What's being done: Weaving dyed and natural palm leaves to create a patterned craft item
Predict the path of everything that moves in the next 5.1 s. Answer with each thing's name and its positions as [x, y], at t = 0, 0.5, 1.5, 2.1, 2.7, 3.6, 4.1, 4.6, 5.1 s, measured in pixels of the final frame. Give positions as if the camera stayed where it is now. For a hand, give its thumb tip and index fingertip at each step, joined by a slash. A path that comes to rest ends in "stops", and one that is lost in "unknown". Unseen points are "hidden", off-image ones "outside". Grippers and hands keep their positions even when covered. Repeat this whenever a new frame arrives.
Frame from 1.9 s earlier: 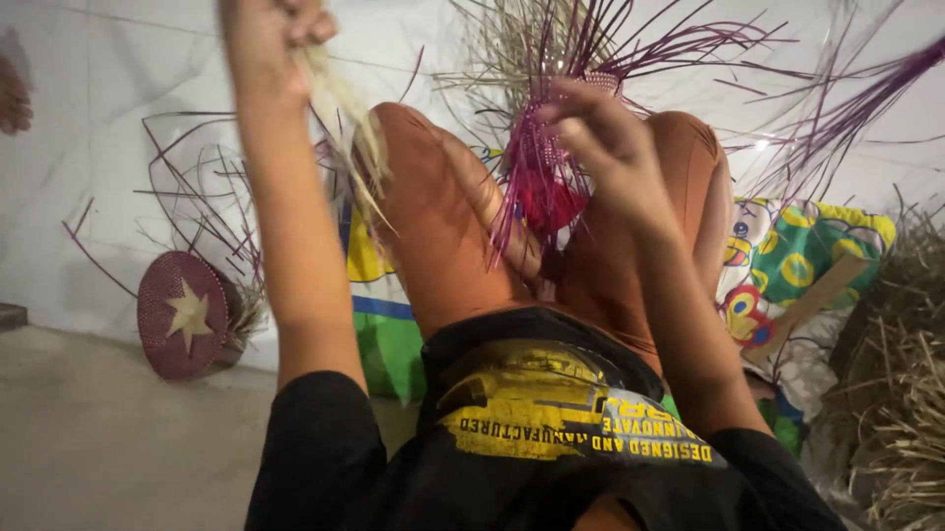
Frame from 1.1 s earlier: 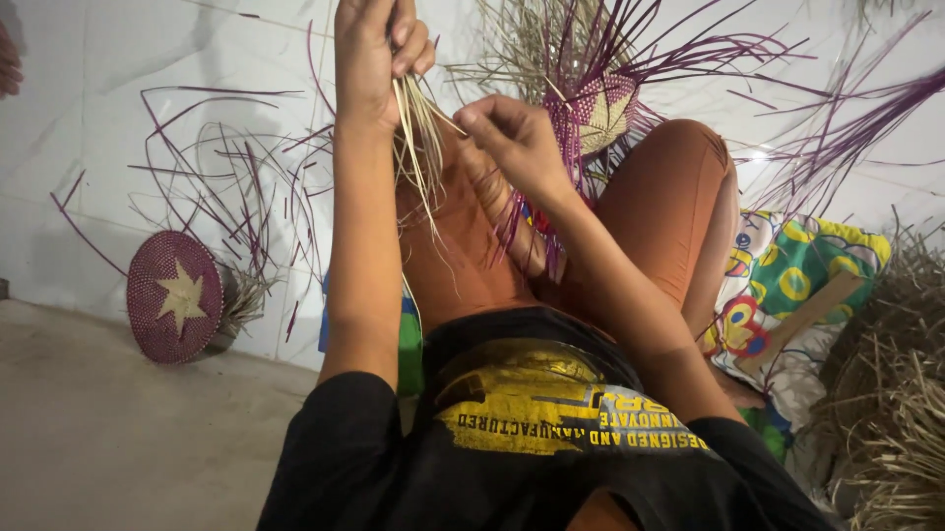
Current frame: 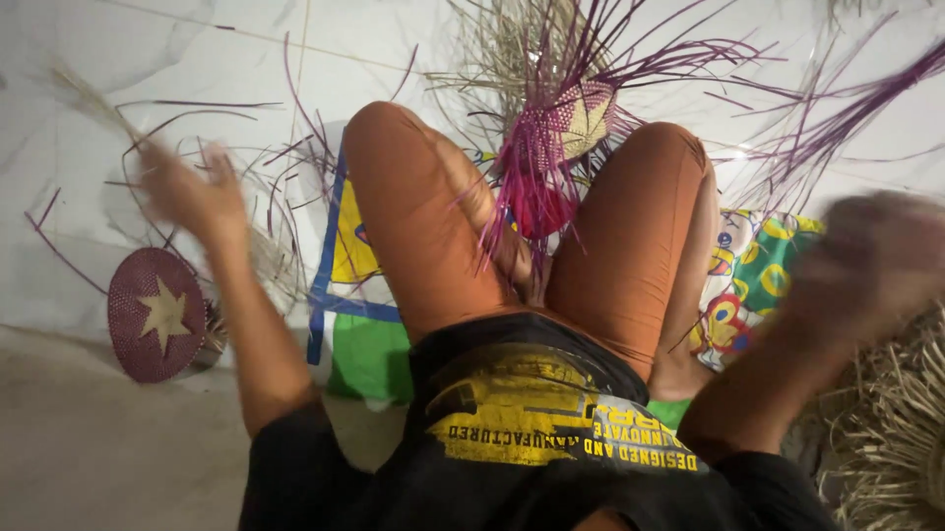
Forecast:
bundle of natural palm strips: [155, 159] [191, 169] stops
single natural palm strip: [540, 165] [638, 177] hidden [623, 155] [637, 141] [656, 121] [679, 141] [523, 61] hidden
left hand: [226, 156]/[173, 136] [581, 239]/[587, 237] [463, 196]/[487, 187] [609, 160]/[601, 160] [533, 74]/[539, 58] [638, 109]/[637, 108] [533, 116]/[532, 128] [457, 63]/[459, 83] [585, 111]/[580, 130]
right hand: [851, 224]/[853, 229] [593, 230]/[609, 217] [940, 78]/[941, 75] [636, 164]/[642, 161] [833, 55]/[822, 56] [679, 115]/[696, 89] [875, 87]/[871, 99] [768, 160]/[767, 156] [783, 157]/[787, 162]

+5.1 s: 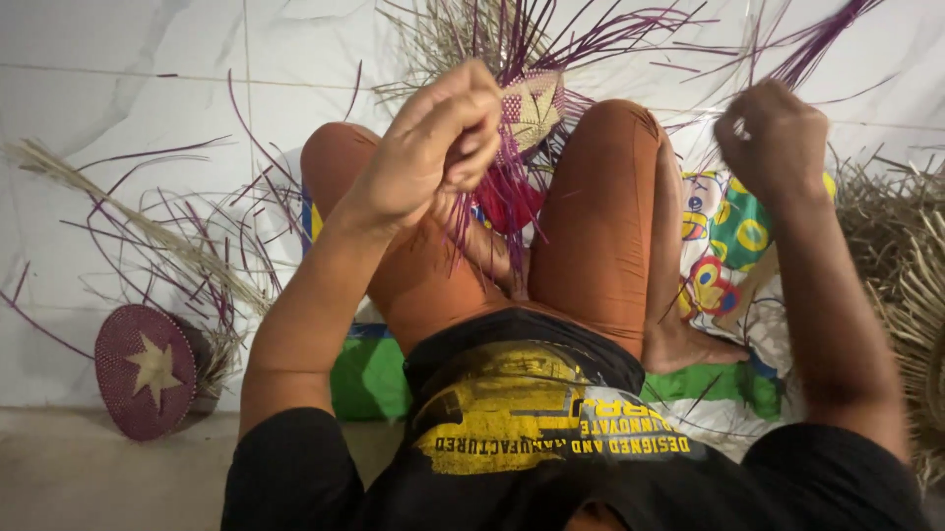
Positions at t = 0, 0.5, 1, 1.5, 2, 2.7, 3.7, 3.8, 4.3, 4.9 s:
single purple palm strip: hidden hidden hidden hidden [753, 96] [780, 111] [665, 163] [660, 173] [590, 193] [582, 198]
left hand: [496, 99]/[494, 118] [612, 240]/[603, 225] [199, 142]/[210, 146] [260, 215]/[255, 213] [248, 149]/[226, 125] [420, 71]/[415, 31] [650, 191]/[647, 190] [634, 194]/[631, 195] [572, 208]/[567, 212] [544, 217]/[548, 222]
right hand: [729, 112]/[734, 117] [818, 122]/[783, 141] [730, 217]/[735, 227] [715, 205]/[757, 194] [718, 144]/[723, 144] [736, 153]/[740, 150] [638, 199]/[646, 194] [652, 185]/[659, 183] [617, 173]/[632, 175] [669, 201]/[663, 169]

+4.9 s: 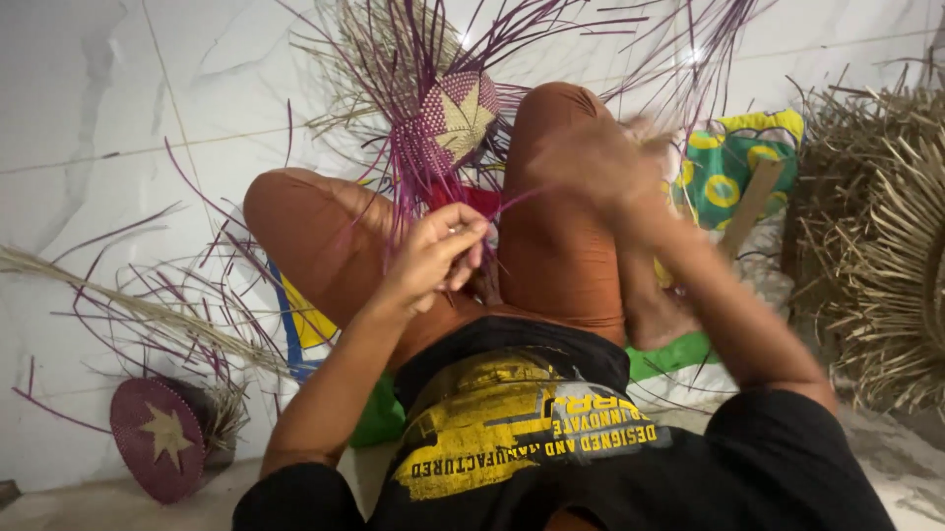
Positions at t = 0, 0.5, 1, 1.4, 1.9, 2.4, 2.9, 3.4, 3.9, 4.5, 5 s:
unfinished purple star-patterned weaving: [447, 124] [447, 124] [447, 124] [447, 124] [447, 124] [447, 124] [447, 124] [447, 124] [459, 127] [435, 156] [435, 156]
single natural palm strip: hidden hidden hidden hidden hidden hidden hidden hidden hidden [461, 134] [424, 137]
single purple palm strip: [520, 198] [504, 217] [526, 188] [613, 191] [526, 191] [648, 169] [644, 143] hidden hidden hidden hidden
left hand: [478, 228]/[484, 231] [480, 248]/[484, 256] [492, 226]/[496, 220] [519, 262]/[519, 239] [503, 196]/[501, 198] [504, 208]/[507, 209] [454, 166]/[457, 142] [357, 134]/[355, 123] [447, 122]/[440, 126] [427, 151]/[423, 143] [384, 149]/[385, 142]
right hand: [613, 180]/[599, 149] [587, 131]/[582, 127] [620, 154]/[591, 161] [708, 55]/[665, 31] [544, 169]/[549, 155] [736, 95]/[724, 84] [704, 138]/[709, 136] [743, 140]/[741, 142] [731, 29]/[731, 14] [439, 142]/[439, 138] [458, 126]/[461, 127]

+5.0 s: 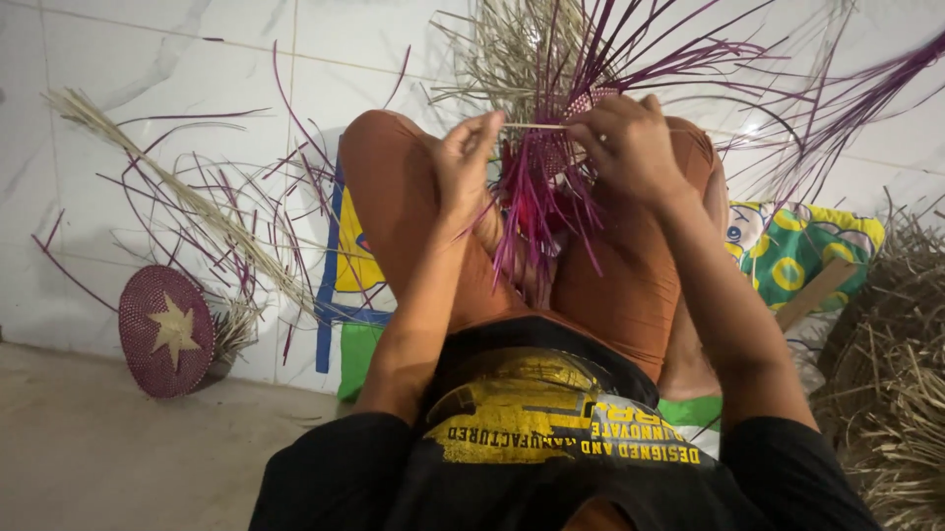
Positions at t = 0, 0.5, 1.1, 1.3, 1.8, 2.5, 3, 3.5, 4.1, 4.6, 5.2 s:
single natural palm strip: [537, 127] [541, 114] [543, 119] [551, 117] [560, 124] [552, 149] [536, 153] hidden hidden hidden hidden
left hand: [497, 126]/[497, 120] [446, 107]/[433, 99] [521, 121]/[520, 116] [538, 114]/[531, 116] [542, 135]/[543, 133] [533, 157]/[533, 153] stops
right hand: [574, 127]/[574, 129] [619, 120]/[615, 110] [569, 119]/[575, 118] [573, 118]/[578, 121] [582, 126]/[585, 126] [589, 143]/[587, 129] [551, 155]/[563, 148] [543, 154]/[559, 149] [548, 182]/[548, 152] [542, 155]/[546, 148] [542, 169]/[545, 163]

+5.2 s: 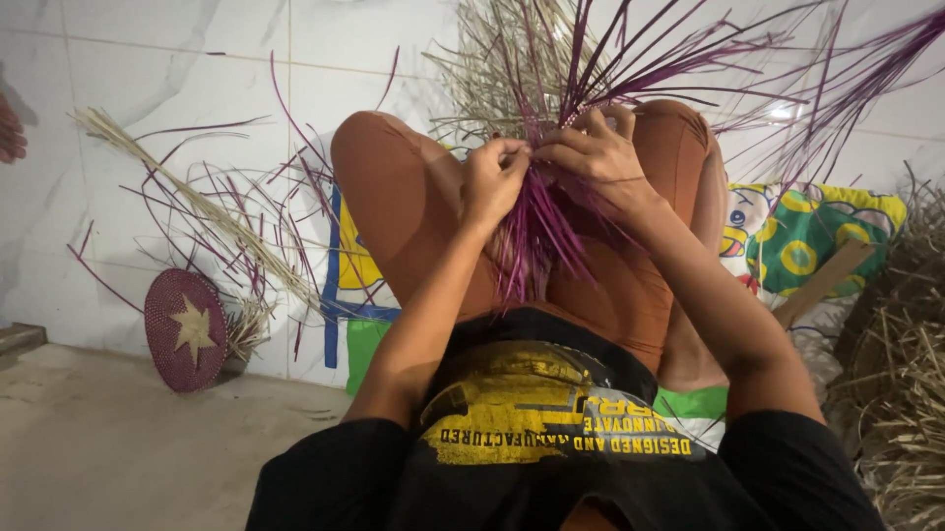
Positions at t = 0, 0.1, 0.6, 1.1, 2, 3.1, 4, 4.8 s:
right hand: [538, 165]/[542, 158] [541, 156]/[546, 154] [548, 147]/[548, 138] [542, 157]/[541, 154] [546, 132]/[552, 129] [541, 145]/[542, 151] [547, 122]/[550, 127] [547, 212]/[544, 206]

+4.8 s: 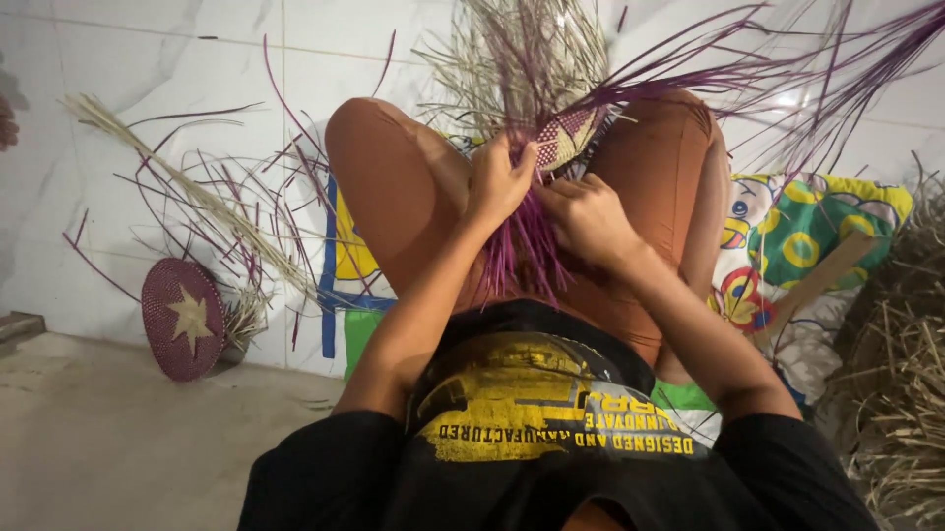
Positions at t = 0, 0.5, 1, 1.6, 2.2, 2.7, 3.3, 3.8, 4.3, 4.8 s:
unfinished purple star-patterned weaving: [558, 139] [541, 136] [545, 138] [552, 116] [538, 131] [532, 139] [523, 140] stops
single natural palm strip: hidden hidden hidden [443, 153] [442, 185] [441, 192] [445, 242] [443, 247] [400, 148] hidden
left hand: [538, 147]/[525, 151] [526, 128]/[515, 126] [532, 120]/[525, 124] [522, 105]/[512, 126] [498, 131]/[496, 133] [497, 120]/[496, 118] [497, 117]/[498, 110] [508, 124]/[507, 123] [503, 123]/[502, 111] [510, 129]/[511, 120]
right hand: [545, 206]/[542, 200] [539, 121]/[534, 114] [546, 117]/[544, 112] [538, 134]/[557, 138] [547, 135]/[552, 138] [550, 129]/[552, 95] [501, 111]/[510, 102] [518, 108]/[529, 110] [510, 110]/[515, 100] [517, 121]/[519, 117]

